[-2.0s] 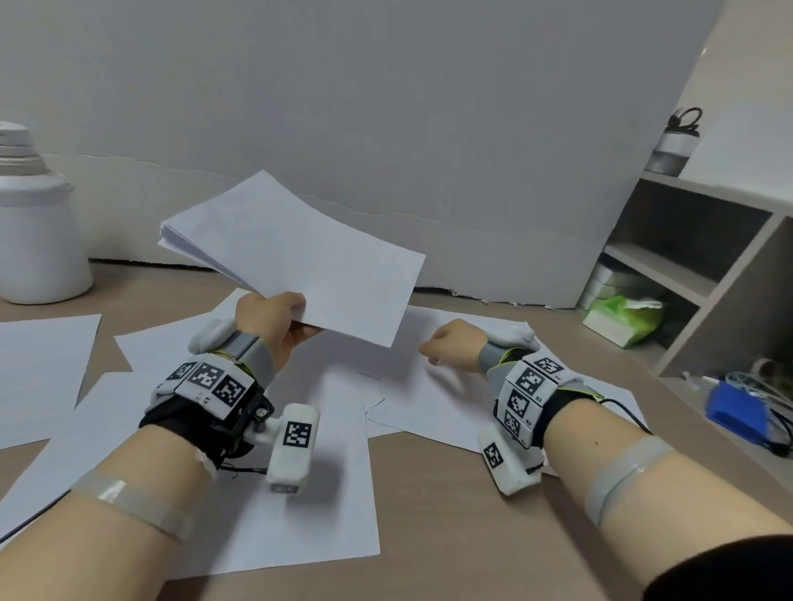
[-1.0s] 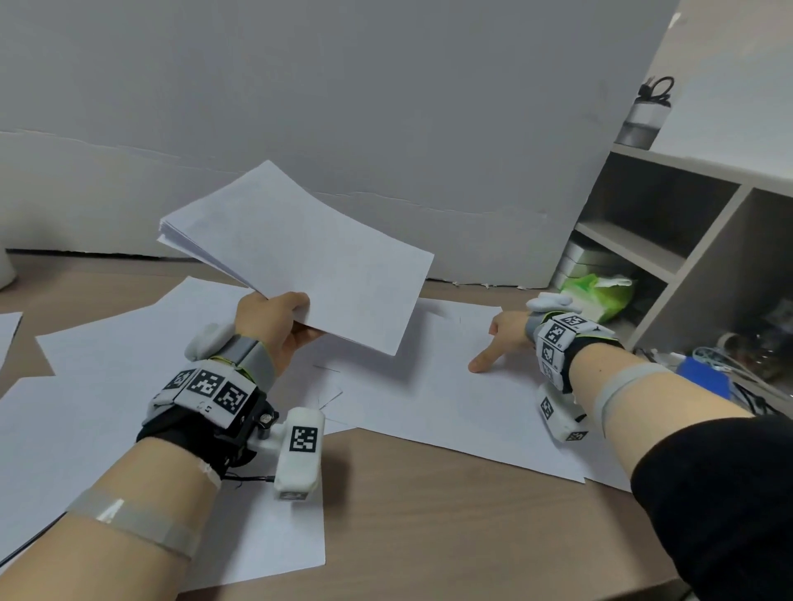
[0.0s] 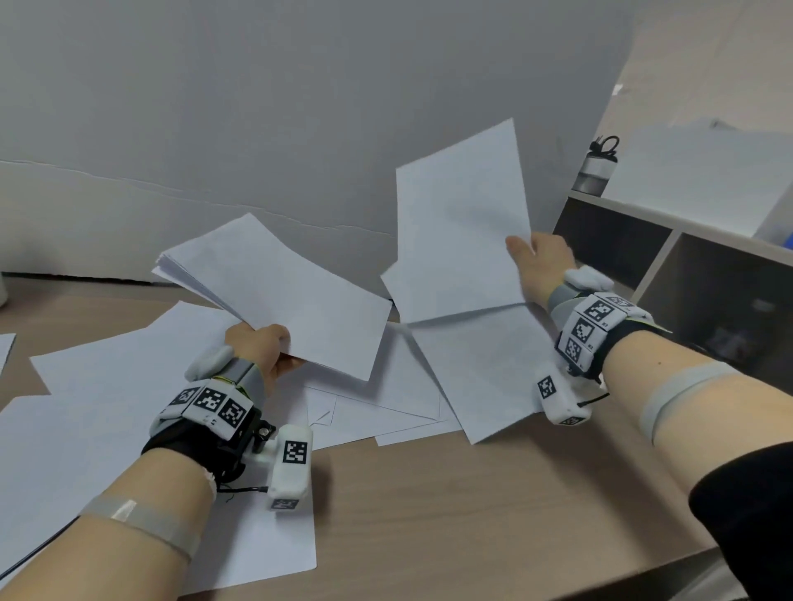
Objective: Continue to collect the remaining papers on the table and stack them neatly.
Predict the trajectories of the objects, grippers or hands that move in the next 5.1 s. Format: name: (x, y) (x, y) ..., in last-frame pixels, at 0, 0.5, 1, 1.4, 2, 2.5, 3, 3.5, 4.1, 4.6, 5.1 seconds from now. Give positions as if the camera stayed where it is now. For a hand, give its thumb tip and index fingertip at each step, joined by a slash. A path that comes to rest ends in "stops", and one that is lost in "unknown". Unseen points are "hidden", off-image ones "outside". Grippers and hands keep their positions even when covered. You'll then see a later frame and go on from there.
thick stack of white paper: (279, 295) (291, 297) (292, 286) (300, 310) (347, 359) (345, 317) (344, 321) (343, 353) (357, 340) (363, 350) (355, 390)
few loose white sheets: (468, 285) (413, 253) (388, 322) (393, 348) hidden hidden hidden hidden hidden hidden hidden
few loose white sheets: (394, 384) (394, 384) (394, 384) (394, 384) (394, 384) (470, 374) (470, 366) (445, 366) (473, 315) (451, 195) (346, 310)
left hand: (287, 341)/(284, 336) (316, 334)/(319, 321) (321, 317)/(336, 320) (326, 322)/(339, 335) (305, 378)/(311, 363) (297, 345)/(305, 326) (298, 348)/(305, 328) (293, 375)/(298, 360) (303, 367)/(312, 350) (311, 373)/(322, 359) (306, 365)/(318, 360)
right hand: (513, 237)/(521, 266) (467, 219)/(477, 242) (424, 302)/(435, 315) (426, 336)/(424, 332) (446, 349)/(455, 348) (457, 383)/(503, 376) (474, 378)/(506, 368) (441, 393)/(473, 380) (513, 302)/(523, 315) (515, 182)/(513, 212) (405, 345)/(388, 342)

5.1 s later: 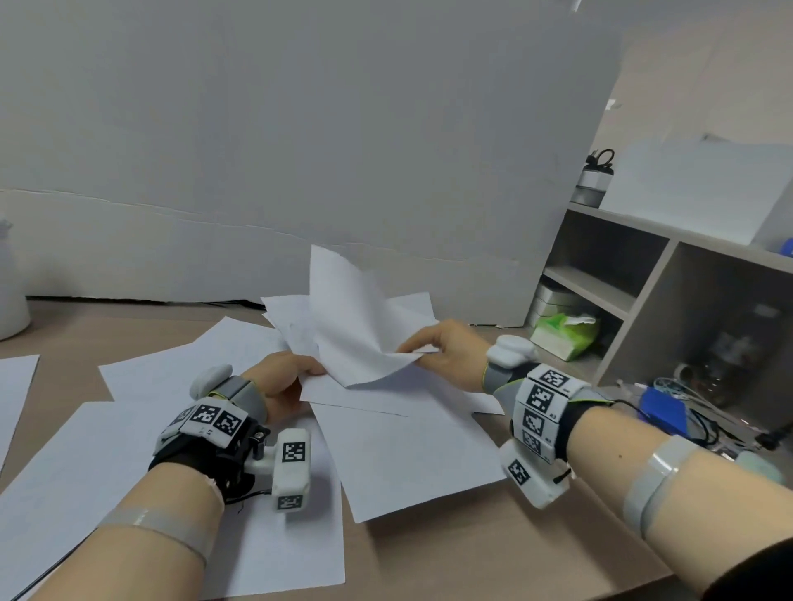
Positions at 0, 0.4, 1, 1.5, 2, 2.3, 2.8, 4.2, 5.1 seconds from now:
thick stack of white paper: (365, 403) (379, 428) (375, 388) (349, 332) (330, 311) (342, 329) (362, 360) (361, 421) (362, 380)
few loose white sheets: (357, 325) (370, 366) hidden hidden hidden hidden hidden hidden hidden
few loose white sheets: (477, 399) (477, 399) (477, 399) (463, 372) (447, 373) (459, 365) (485, 275) (380, 360) hidden
left hand: (318, 379)/(329, 374) (311, 395)/(286, 361) (313, 391)/(301, 386) (286, 352)/(289, 324) (276, 337)/(272, 304) (282, 347)/(281, 316) (304, 371)/(304, 350) (284, 336)/(309, 352) (287, 398)/(293, 381)
right hand: (414, 357)/(396, 355) (439, 399)/(408, 397) (457, 378)/(451, 363) (435, 386)/(484, 373) (446, 392)/(484, 374) (476, 369)/(494, 368) (559, 263)/(547, 267) (417, 414)/(395, 397) (475, 375)/(483, 380)

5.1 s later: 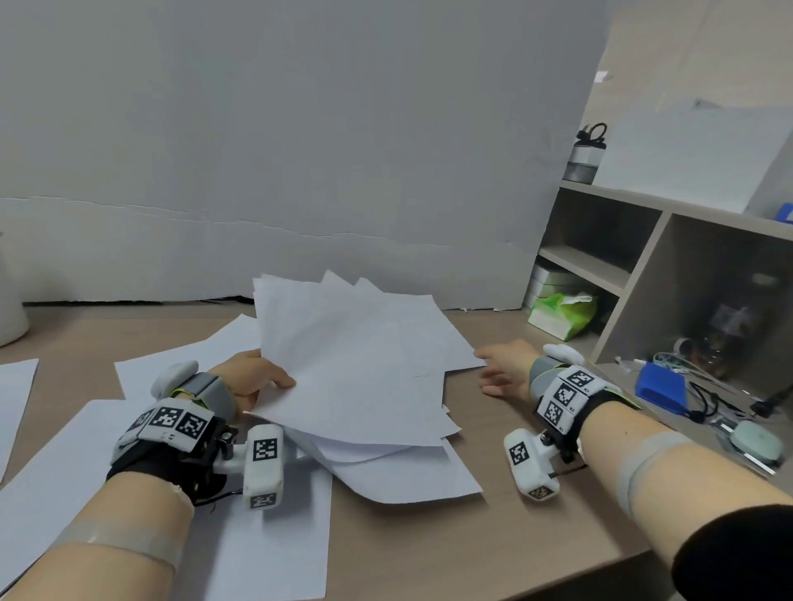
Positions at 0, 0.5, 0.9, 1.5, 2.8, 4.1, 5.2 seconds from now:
thick stack of white paper: (359, 369) (359, 364) (343, 327) (349, 328) (356, 376) (361, 400) (376, 393)
left hand: (286, 390)/(292, 374) (291, 383)/(297, 365) (273, 358)/(274, 334) (276, 349)/(280, 328) (303, 378)/(308, 354) (299, 354)/(303, 365) (329, 370)/(328, 370)
right hand: (473, 360)/(481, 363) (490, 317)/(496, 323) (465, 353)/(466, 360) (483, 312)/(483, 312) (389, 311)/(415, 317) (380, 318)/(391, 323) (399, 363)/(419, 363)

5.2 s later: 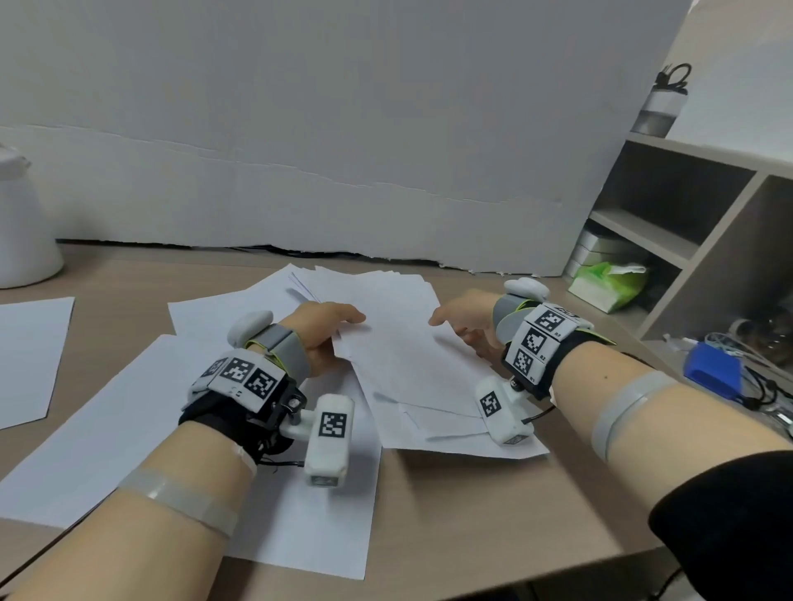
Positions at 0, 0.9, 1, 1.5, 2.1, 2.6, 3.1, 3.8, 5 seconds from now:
thick stack of white paper: (406, 353) (370, 243) (355, 215) (309, 150) (304, 162) (310, 159) (316, 187) (306, 175) (330, 229)
left hand: (360, 327)/(358, 327) (316, 245)/(324, 229) (310, 221)/(308, 199) (247, 177)/(259, 159) (262, 175)/(226, 145) (247, 153)/(228, 111) (256, 171)/(231, 147) (248, 170)/(248, 147) (241, 228)/(238, 208)
right hand: (432, 324)/(452, 326) (432, 251)/(429, 248) (416, 229)/(418, 224) (368, 185)/(375, 195) (358, 182)/(380, 172) (369, 163)/(384, 164) (364, 175)/(387, 160) (357, 192)/(373, 181) (402, 225)/(407, 222)

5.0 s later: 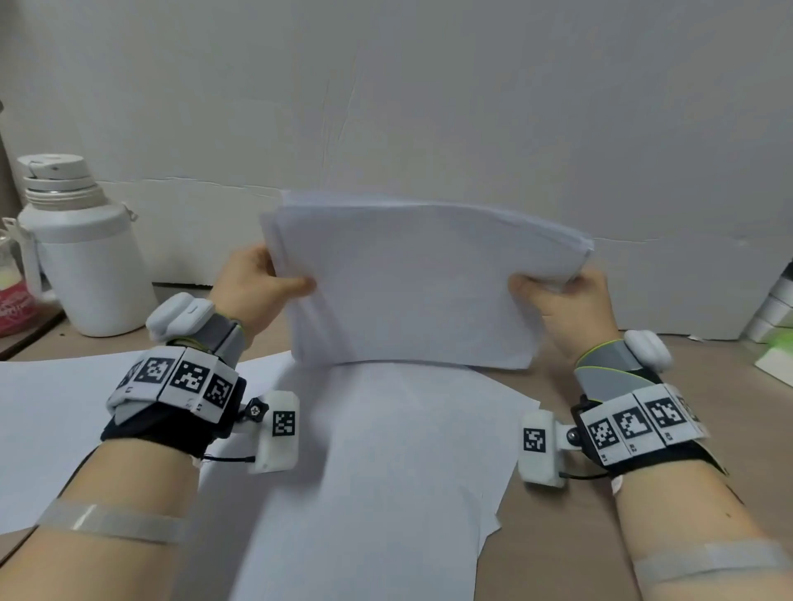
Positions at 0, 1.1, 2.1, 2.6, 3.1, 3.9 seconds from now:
left hand: (315, 286)/(314, 261) (327, 242)/(284, 205) (333, 250)/(324, 238) (338, 274)/(330, 250) (319, 306)/(326, 276) (321, 314)/(322, 285)
right hand: (511, 279)/(520, 276) (541, 226)/(537, 243) (566, 240)/(503, 261) (498, 299)/(496, 280) (505, 310)/(496, 291) (495, 325)/(482, 307)

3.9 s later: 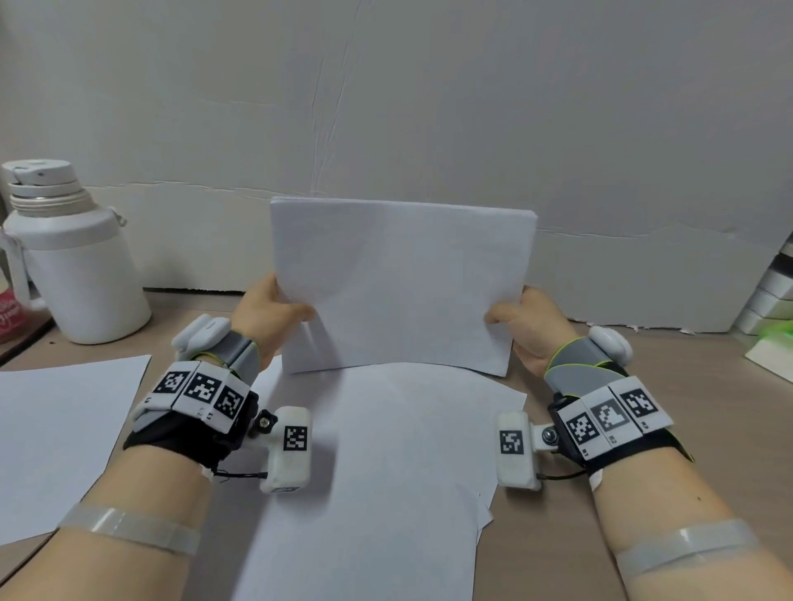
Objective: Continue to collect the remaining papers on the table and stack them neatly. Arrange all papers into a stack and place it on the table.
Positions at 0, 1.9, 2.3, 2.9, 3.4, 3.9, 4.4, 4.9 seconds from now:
thick stack of white paper: (400, 285) (49, 414) (183, 406) (394, 419) (448, 349) (448, 325) (445, 333) (430, 327)
single white paper sheet: (347, 496) (347, 496) (347, 496) (347, 496) (347, 496) (640, 551) (656, 529) (582, 461)
left hand: (315, 316)/(316, 286) outside/(3, 469) (142, 456)/(140, 453) (350, 457)/(353, 454) (409, 390)/(415, 372) (428, 372)/(422, 365) (426, 377)/(415, 363) (417, 373)/(411, 358)
right hand: (489, 323)/(476, 305) (312, 408)/(321, 429) (421, 429)/(429, 442) (590, 450)/(595, 456) (706, 433)/(730, 447) (689, 511)/(771, 464) outside (700, 508)/(767, 497)

